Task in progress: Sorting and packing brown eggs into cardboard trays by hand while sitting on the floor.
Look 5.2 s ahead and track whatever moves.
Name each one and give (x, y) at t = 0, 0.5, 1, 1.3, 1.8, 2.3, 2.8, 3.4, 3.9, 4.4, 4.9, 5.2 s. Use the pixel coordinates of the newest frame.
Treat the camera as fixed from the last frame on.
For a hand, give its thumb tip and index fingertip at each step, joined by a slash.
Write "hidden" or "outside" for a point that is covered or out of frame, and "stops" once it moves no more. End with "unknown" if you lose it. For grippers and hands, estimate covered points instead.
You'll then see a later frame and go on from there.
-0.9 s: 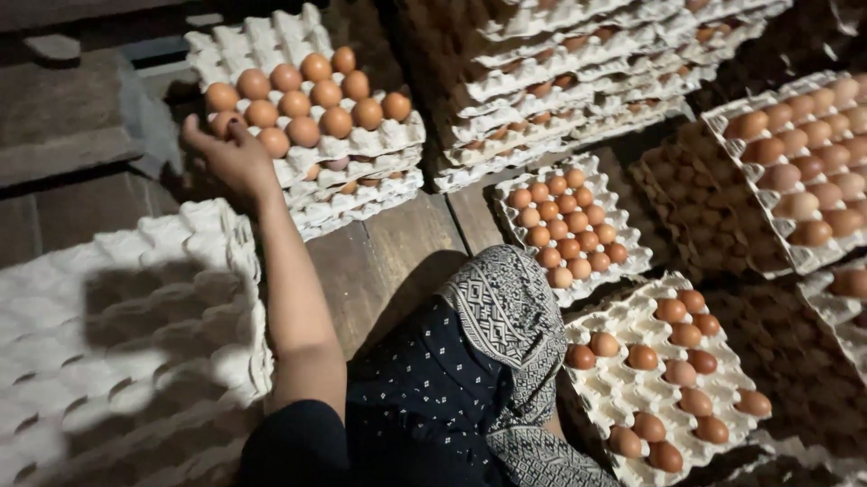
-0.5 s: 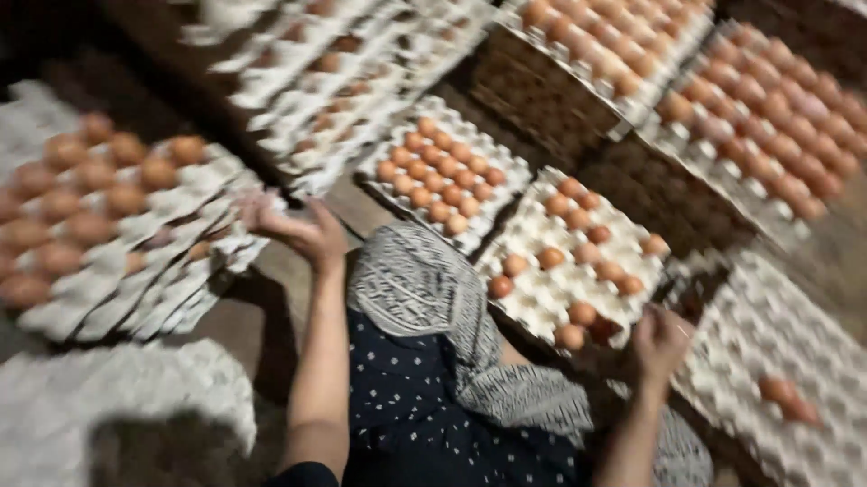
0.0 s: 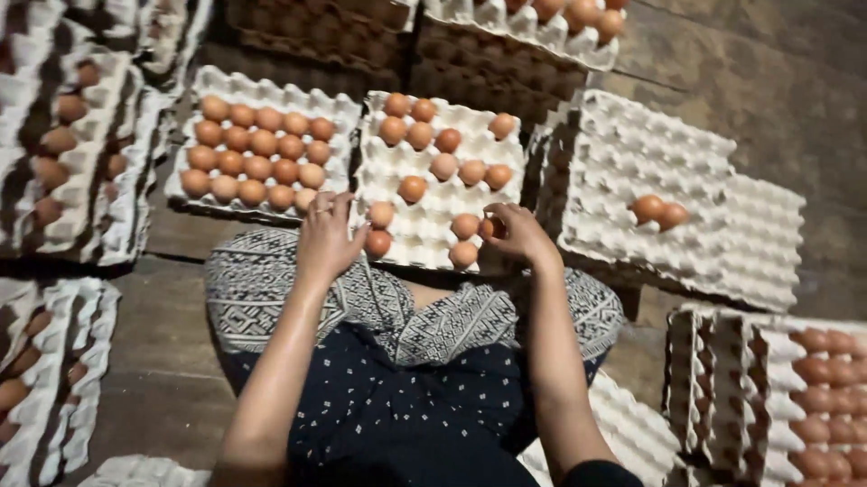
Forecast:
brown egg: (493, 227) (523, 219) (492, 220) (451, 226) (331, 150) (331, 111) (328, 106) (338, 107) stops
light brown egg: (463, 253) (463, 253) (463, 253) (463, 253) (463, 253) (463, 253) (464, 252) (498, 214) (653, 203) (632, 194) stops
dark brown egg: (378, 242) (378, 242) (378, 242) (378, 242) (378, 242) (378, 242) (378, 242) (378, 242) (375, 243) (377, 235) (354, 232) (347, 235)
left hand: (365, 230)/(351, 197) (383, 248)/(369, 215) (398, 252)/(389, 221) (446, 256)/(455, 211) (314, 139)/(330, 130) (339, 124)/(330, 100) (343, 132)/(322, 101) (394, 265)/(374, 237) (390, 255)/(377, 232) (392, 244)/(377, 224) (352, 233)/(358, 204) (333, 232)/(348, 202)
right hand: (489, 239)/(486, 211) (526, 233)/(528, 200) (494, 234)/(492, 201) (446, 233)/(446, 214) (456, 272)/(458, 244) (472, 277)/(461, 242) (470, 269)/(466, 237) (501, 234)/(507, 195) (630, 207)/(667, 196) (619, 200)/(650, 197) (471, 239)/(471, 210) (468, 240)/(475, 211)

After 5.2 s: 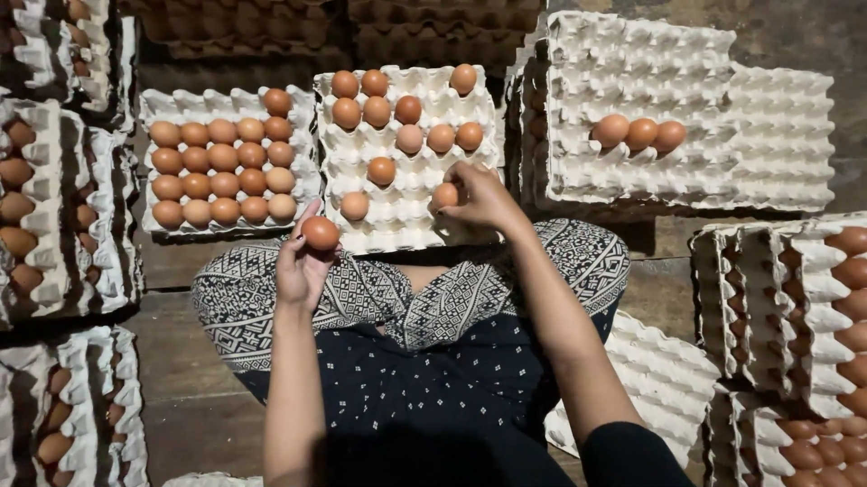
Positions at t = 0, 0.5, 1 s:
brown egg: (446, 198) (454, 186) (614, 152)
right hand: (445, 213)/(446, 181) (464, 198)/(448, 159) (595, 162)/(628, 141)

